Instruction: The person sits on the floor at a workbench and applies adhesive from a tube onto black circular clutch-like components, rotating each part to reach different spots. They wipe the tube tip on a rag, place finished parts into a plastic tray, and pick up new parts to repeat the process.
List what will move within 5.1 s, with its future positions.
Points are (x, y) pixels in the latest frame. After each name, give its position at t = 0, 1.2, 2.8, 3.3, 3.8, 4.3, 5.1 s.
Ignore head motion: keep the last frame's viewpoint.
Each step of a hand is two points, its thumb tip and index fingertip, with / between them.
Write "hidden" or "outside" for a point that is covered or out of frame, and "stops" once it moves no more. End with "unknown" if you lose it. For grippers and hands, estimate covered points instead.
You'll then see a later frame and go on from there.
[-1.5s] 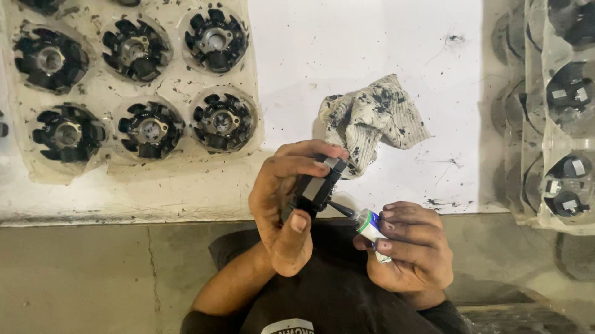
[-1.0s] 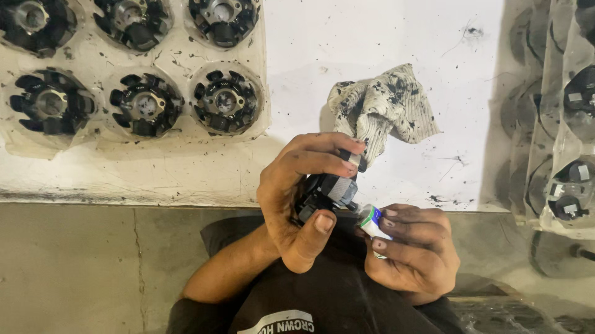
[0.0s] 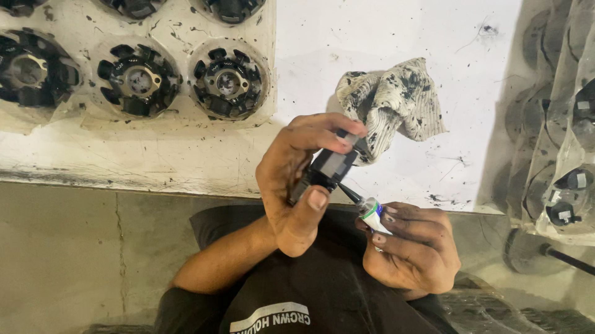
adhesive tube with black nozzle: (372, 214) (372, 208) (410, 156) (392, 165) (369, 209) (368, 213) (367, 208)
black circular stator with metal hub: hidden hidden hidden (288, 85) (312, 166) (321, 178) (310, 159)
left hand: (320, 187)/(338, 141) (274, 143)/(322, 123) unknown
right hand: (367, 216)/(386, 233) (368, 209)/(384, 227) (425, 164)/(409, 148) (388, 171)/(407, 161) (362, 207)/(389, 210) (370, 209)/(386, 215) (368, 208)/(385, 211)

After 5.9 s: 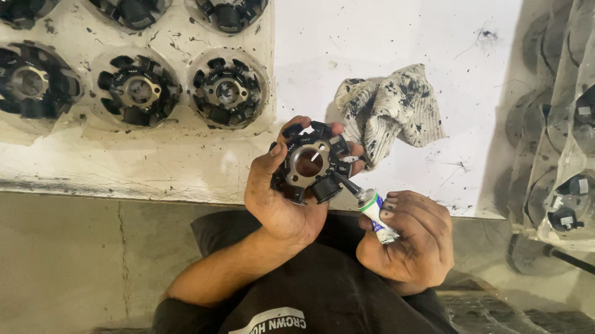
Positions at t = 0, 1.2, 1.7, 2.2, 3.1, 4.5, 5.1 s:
adhesive tube with black nozzle: (374, 208) (361, 183) (371, 188) (363, 187) (386, 209) (365, 229) (366, 229)
black circular stator with metal hub: hidden hidden hidden outside (296, 157) (309, 198) (304, 187)
right hand: (367, 212)/(391, 213) (360, 185)/(375, 182) (358, 191)/(379, 192) (352, 189)/(367, 185) (380, 216)/(402, 216) (363, 232)/(373, 238) (357, 233)/(377, 239)

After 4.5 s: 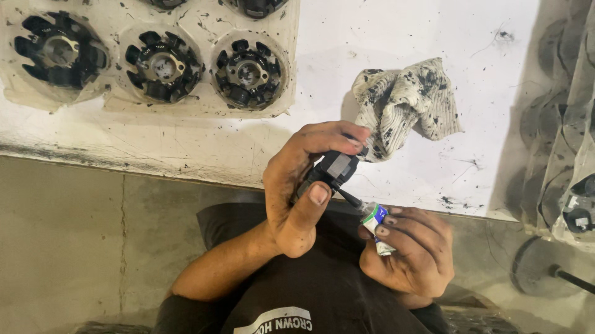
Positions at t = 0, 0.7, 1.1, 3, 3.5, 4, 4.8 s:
adhesive tube with black nozzle: (376, 221) (377, 220) (382, 218) (356, 208) (363, 189) (376, 203) (398, 213)
left hand: (323, 186)/(347, 153) (285, 164)/(317, 133) (283, 156)/(324, 127) unknown
right hand: (373, 224)/(384, 229) (368, 224)/(389, 230) (368, 224)/(395, 229) (341, 212)/(360, 212) (353, 187)/(369, 191) (361, 202)/(388, 207) (386, 216)/(407, 220)

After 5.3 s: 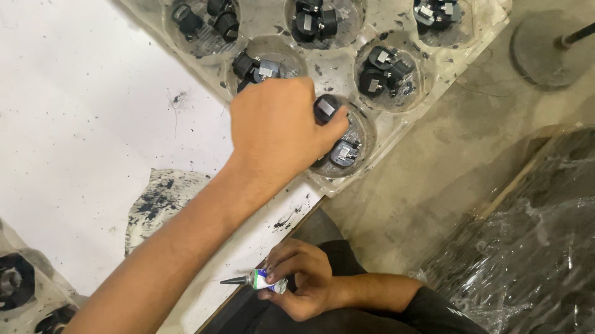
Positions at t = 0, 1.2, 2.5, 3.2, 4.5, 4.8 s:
adhesive tube with black nozzle: (264, 280) (290, 261) (286, 252) (274, 256) (274, 252) (302, 249)
small black coil with metal core: (325, 108) (221, 263) (225, 248) (233, 258) (178, 241) (199, 164)
left hand: (345, 114)/(308, 110) (236, 267)/(207, 244) (249, 254)/(224, 227) (242, 275)/(237, 236) (191, 256)/(182, 221) (210, 173)/(184, 143)
right hand: (261, 291)/(274, 278) (287, 271)/(297, 266) (282, 249)/(296, 253) (269, 258)/(284, 255) (268, 260)/(279, 255) (295, 265)/(318, 256)

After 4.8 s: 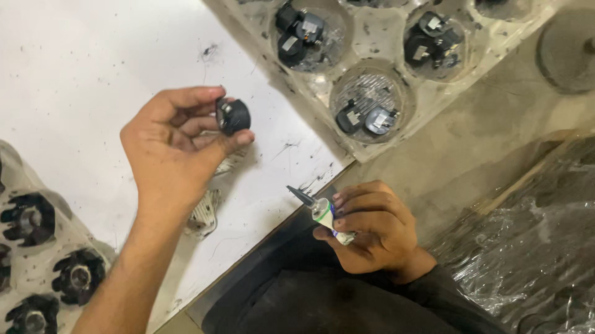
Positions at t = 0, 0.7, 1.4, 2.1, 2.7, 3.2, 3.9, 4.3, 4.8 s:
adhesive tube with black nozzle: (325, 214) (391, 210) (403, 192) (360, 192) (300, 229) (294, 234) (303, 235) (296, 230) (292, 240)
small black coil with metal core: (233, 116) (371, 87) stops
small black coil with metal core: (311, 27) (311, 27) (323, 41) (237, 206) (244, 220) (250, 232) (251, 233) (242, 229) (225, 234)
left hand: (240, 129)/(218, 94) (355, 79)/(373, 71) (319, 49)/(329, 25) (256, 214)/(230, 178) (244, 233)/(246, 199) (241, 246)/(260, 212) (234, 248)/(267, 214) (241, 241)/(254, 206) (240, 243)/(213, 217)
right hand: (316, 229)/(343, 221) (381, 222)/(409, 216) (398, 209)/(416, 198) (363, 211)/(370, 180) (296, 237)/(310, 228) (294, 244)/(301, 242) (306, 239)/(311, 242) (300, 232)/(309, 233) (289, 239)/(302, 242)

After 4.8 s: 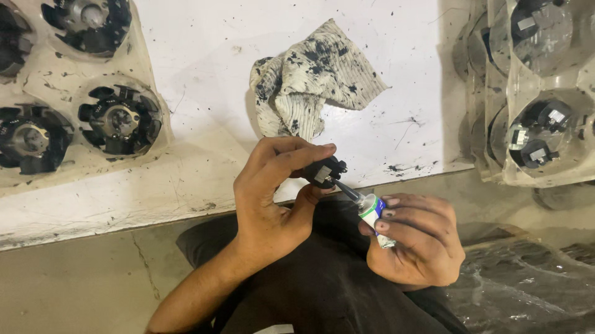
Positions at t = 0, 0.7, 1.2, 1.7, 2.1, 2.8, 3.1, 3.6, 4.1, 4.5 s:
adhesive tube with black nozzle: (374, 212) (372, 206) (367, 204) (364, 203) (405, 247) (474, 238) (418, 195) (251, 159) (251, 154) (268, 166)
stained white rag: (311, 79) (311, 79) (311, 79) (311, 79) (311, 79) (311, 79) (311, 79) (311, 79) (308, 100) (309, 135)
small black coil with metal core: (324, 172) (325, 168) (322, 165) (321, 162) (334, 143) (485, 78) (556, 48) stops
left hand: (314, 186)/(327, 148) (325, 182)/(330, 146) (320, 179)/(326, 140) (318, 181)/(324, 142) (338, 157)/(342, 112) unknown
right hand: (366, 210)/(388, 221) (372, 209)/(386, 215) (375, 210)/(382, 210) (375, 209)/(377, 208) (394, 250)/(421, 252) (475, 256)/(488, 246) (431, 216)/(430, 187) (334, 133)/(357, 87) (333, 119)/(335, 118) (360, 148)/(353, 146)

